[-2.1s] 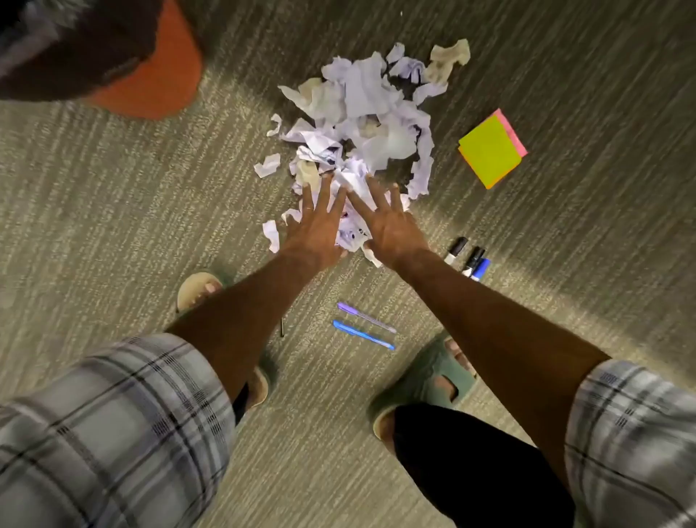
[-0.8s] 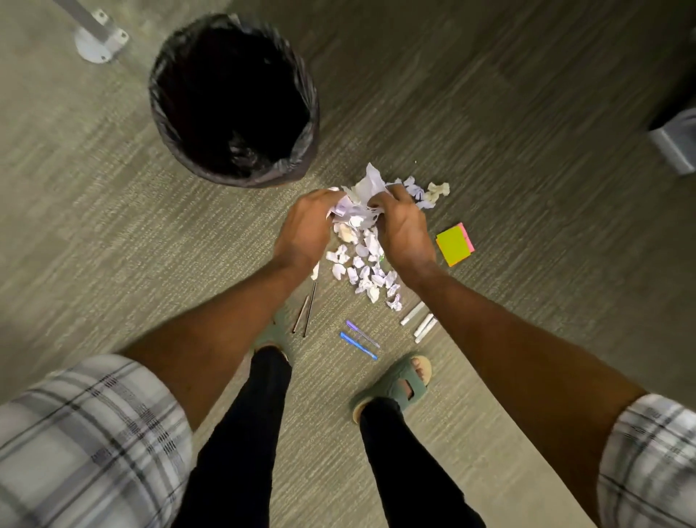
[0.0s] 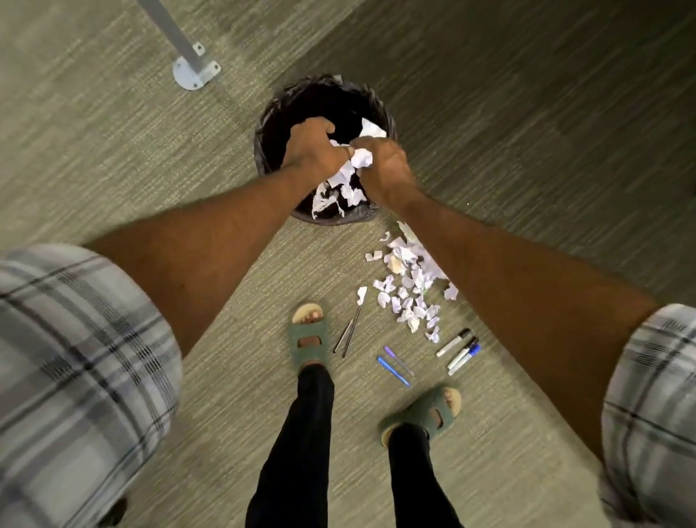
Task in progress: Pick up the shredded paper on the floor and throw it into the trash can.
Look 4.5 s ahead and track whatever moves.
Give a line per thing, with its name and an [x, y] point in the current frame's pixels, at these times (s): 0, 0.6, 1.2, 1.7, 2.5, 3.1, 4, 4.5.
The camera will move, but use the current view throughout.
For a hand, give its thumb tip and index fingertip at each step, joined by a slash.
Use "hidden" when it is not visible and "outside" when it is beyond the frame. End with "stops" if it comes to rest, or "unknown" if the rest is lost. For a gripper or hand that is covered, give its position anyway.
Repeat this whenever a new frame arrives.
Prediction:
bunch of crumpled paper scraps: [350, 165] [330, 173] [330, 173] [330, 173] [330, 173] [330, 173] hidden hidden
bunch of crumpled paper scraps: [432, 239] [432, 239] [432, 239] [432, 239] [441, 261] [461, 263] [362, 162] [343, 184]
left hand: [355, 145]/[332, 124] [388, 215]/[386, 194] [429, 298]/[429, 276] [434, 265]/[437, 236] [448, 268]/[436, 259] [467, 270]/[454, 266] [362, 160]/[351, 153] [329, 170]/[321, 138]
right hand: [370, 165]/[354, 144] [416, 232]/[414, 207] [455, 314]/[457, 291] [446, 284]/[447, 262] [450, 279]/[451, 271] [481, 284]/[478, 277] [369, 188]/[370, 164] [371, 186]/[368, 163]

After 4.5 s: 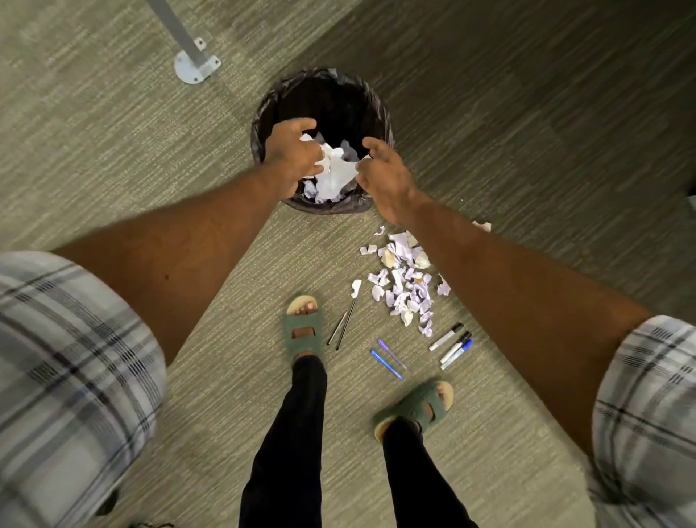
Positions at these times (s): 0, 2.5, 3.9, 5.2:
bunch of crumpled paper scraps: [335, 171] hidden [347, 184] hidden
bunch of crumpled paper scraps: [408, 302] [407, 291] [407, 218] [326, 167]
left hand: [321, 156]/[314, 126] [395, 296]/[402, 284] [394, 229]/[393, 205] [354, 211]/[357, 193]
right hand: [362, 171]/[359, 150] [419, 299]/[420, 291] [422, 228]/[424, 214] [391, 211]/[385, 201]

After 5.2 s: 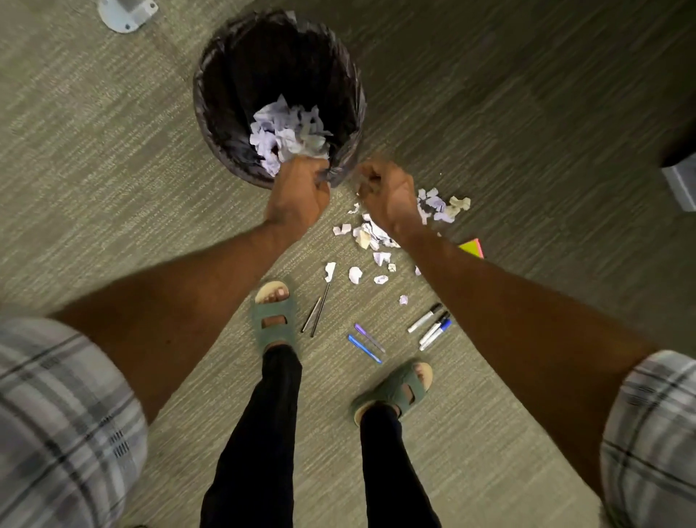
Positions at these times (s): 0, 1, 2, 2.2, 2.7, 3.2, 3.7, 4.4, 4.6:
bunch of crumpled paper scraps: [372, 233] [372, 233] [394, 234] [398, 241] [414, 236] [374, 170] [304, 119] [291, 136] [291, 136]
left hand: [321, 186]/[324, 165] [389, 259]/[386, 226] [387, 244]/[391, 236] [392, 247]/[396, 241] [405, 249]/[410, 249] [368, 193]/[367, 197] [295, 132]/[282, 108] [301, 135]/[299, 146] [337, 197]/[335, 197]
right hand: [363, 185]/[357, 173] [419, 263]/[443, 236] [406, 251]/[404, 241] [410, 255]/[410, 244] [426, 256]/[428, 239] [387, 199]/[387, 172] [300, 148]/[313, 112] [359, 154]/[353, 135] [386, 208]/[382, 193]

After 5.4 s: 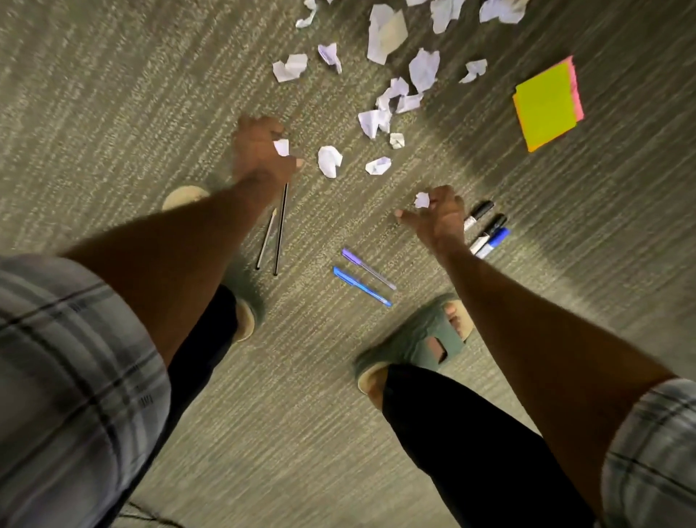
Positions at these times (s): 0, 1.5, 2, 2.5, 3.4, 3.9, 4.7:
small bunch of white paper scraps: [281, 147] [313, 52] [317, 45] [307, 77] hidden hidden hidden
small bunch of white paper scraps: [422, 200] hidden [376, 154] [406, 132] hidden hidden hidden
left hand: [299, 164]/[282, 137] [312, 66]/[309, 39] [339, 56]/[324, 17] [299, 78]/[313, 71] unknown

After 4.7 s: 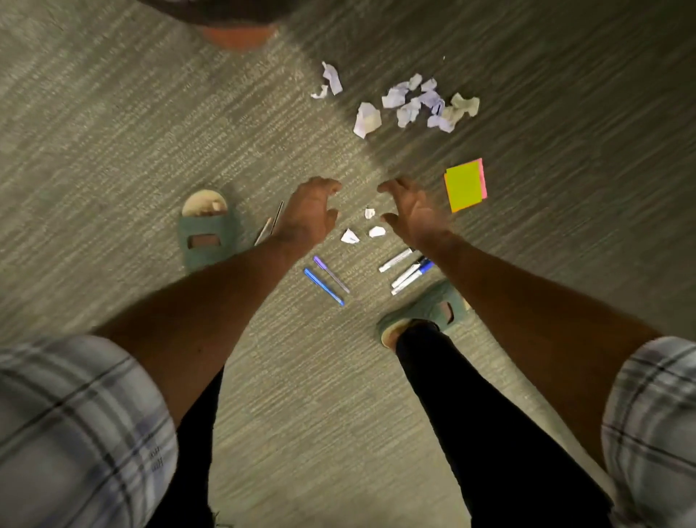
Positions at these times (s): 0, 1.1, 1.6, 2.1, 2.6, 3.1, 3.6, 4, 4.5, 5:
small bunch of white paper scraps: [329, 81] [336, 107] [328, 107] [304, 124] [301, 94] outside hidden hidden hidden hidden
small bunch of white and beige paper scraps: [367, 120] [367, 120] [364, 137] [376, 150] [400, 94] outside hidden hidden hidden hidden
bunch of crumpled white paper scraps: [401, 102] [401, 102] [401, 102] [401, 102] [401, 102] [401, 102] [401, 102] [401, 102] [412, 104] [422, 95]
left hand: [333, 214]/[335, 188] [346, 123]/[346, 119] [328, 112]/[336, 116] [310, 122]/[314, 118] [317, 91]/[315, 79] outside outside [362, 100]/[350, 78] [423, 136]/[416, 93] [419, 110]/[432, 87]
right hand: [385, 220]/[382, 193] [388, 155]/[379, 148] [379, 145]/[359, 125] [382, 146]/[378, 145] [399, 93]/[402, 94] outside outside [465, 69]/[464, 68] [449, 143]/[477, 111] [432, 122]/[445, 93]

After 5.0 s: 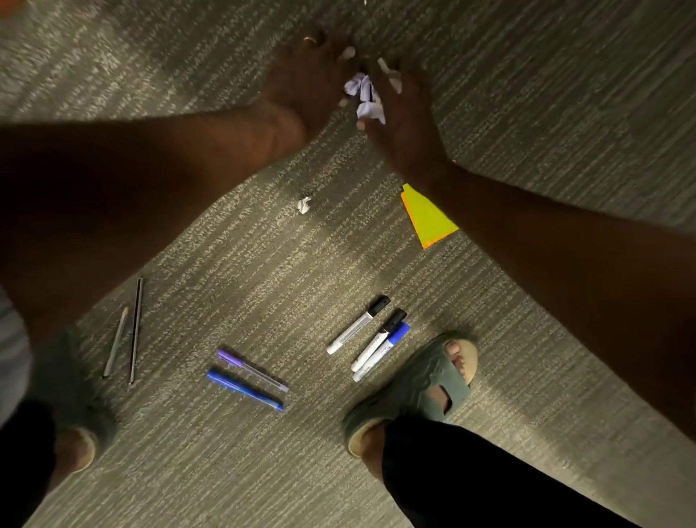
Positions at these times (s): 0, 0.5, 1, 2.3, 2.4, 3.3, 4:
bunch of crumpled white paper scraps: [348, 74] [267, 154] [299, 227] [211, 272] [201, 267] hidden outside
bunch of lilac and beige paper scraps: [375, 96] [351, 127] [361, 118] [413, 178] [428, 167] hidden outside
left hand: [338, 96]/[354, 54] [263, 126]/[274, 125] [309, 207]/[321, 200] [197, 258]/[209, 245] [166, 250]/[183, 235] unknown
right hand: [363, 113]/[377, 62] [365, 130]/[348, 113] [375, 122]/[359, 108] [419, 184]/[409, 182] [430, 164]/[427, 166] unknown

